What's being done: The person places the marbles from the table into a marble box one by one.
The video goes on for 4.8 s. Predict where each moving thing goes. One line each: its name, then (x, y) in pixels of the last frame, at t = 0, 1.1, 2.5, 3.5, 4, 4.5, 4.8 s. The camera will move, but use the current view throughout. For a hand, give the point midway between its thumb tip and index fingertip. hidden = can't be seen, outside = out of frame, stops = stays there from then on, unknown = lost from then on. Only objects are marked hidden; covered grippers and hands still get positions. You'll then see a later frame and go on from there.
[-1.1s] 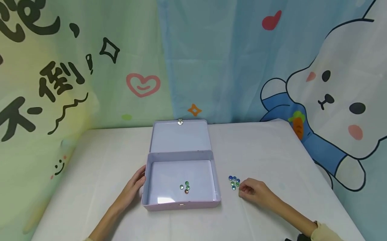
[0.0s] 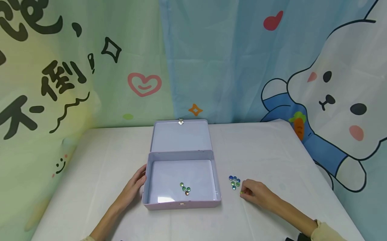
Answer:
yellow-green glass marble: hidden (220, 166) (166, 169) (166, 177) (186, 185) stops
right hand: (245, 193) (225, 167) (174, 168) (174, 174) (192, 172) (235, 164) (236, 171)

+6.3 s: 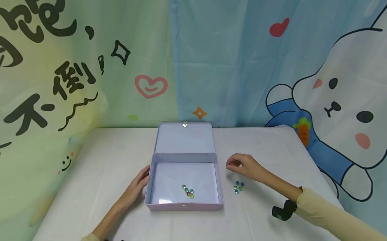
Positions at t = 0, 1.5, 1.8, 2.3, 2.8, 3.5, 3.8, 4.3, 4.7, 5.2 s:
dark blue glass marble: (227, 167) (178, 168) (170, 170) (169, 175) (169, 175) (194, 194) stops
right hand: (230, 166) (183, 168) (176, 170) (175, 174) (175, 174) (208, 159) (234, 168) (246, 182) stops

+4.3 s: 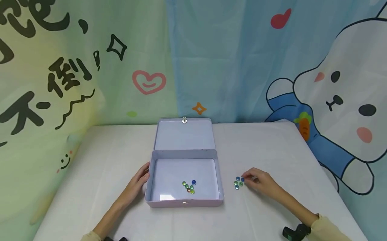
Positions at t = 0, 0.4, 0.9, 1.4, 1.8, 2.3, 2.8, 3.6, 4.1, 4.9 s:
blue glass marble: (242, 179) (242, 180) (243, 179) (244, 176) (241, 167) (229, 164) (206, 160) (166, 166) (160, 170) (187, 192)
right hand: (247, 178) (246, 179) (246, 178) (248, 174) (246, 166) (234, 162) (213, 158) (176, 165) (172, 169) (175, 168)

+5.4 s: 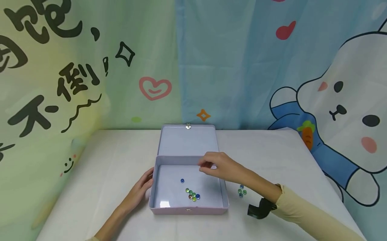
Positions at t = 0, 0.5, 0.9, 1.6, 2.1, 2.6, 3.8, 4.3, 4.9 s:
green glass marble: (244, 192) (244, 192) (245, 192) (245, 192) hidden hidden (231, 182) (210, 174) (183, 167)
right hand: (204, 169) (242, 181) (249, 190) (248, 192) (248, 191) (250, 191) (235, 181) (215, 174) (189, 166)

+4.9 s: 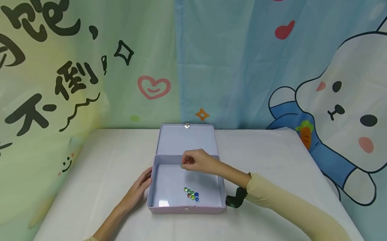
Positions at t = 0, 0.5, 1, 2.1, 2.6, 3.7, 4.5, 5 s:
green glass marble: (182, 166) (171, 171) hidden (196, 190) stops
blue glass marble: (240, 186) (240, 186) (240, 186) (240, 186) (240, 186) (240, 185) (240, 184) (237, 176)
right hand: (188, 166) (176, 169) (175, 174) (213, 174) (249, 179) (243, 182) (244, 184) (241, 174)

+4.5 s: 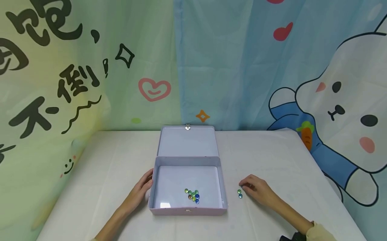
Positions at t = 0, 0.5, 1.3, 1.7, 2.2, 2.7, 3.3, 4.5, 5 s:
blue glass marble: (241, 185) (238, 177) (194, 162) (173, 168) (167, 174) hidden hidden (200, 190) (200, 190)
right hand: (245, 184) (241, 175) (199, 162) (179, 167) (173, 173) (172, 175) (173, 175) (246, 189) (244, 196)

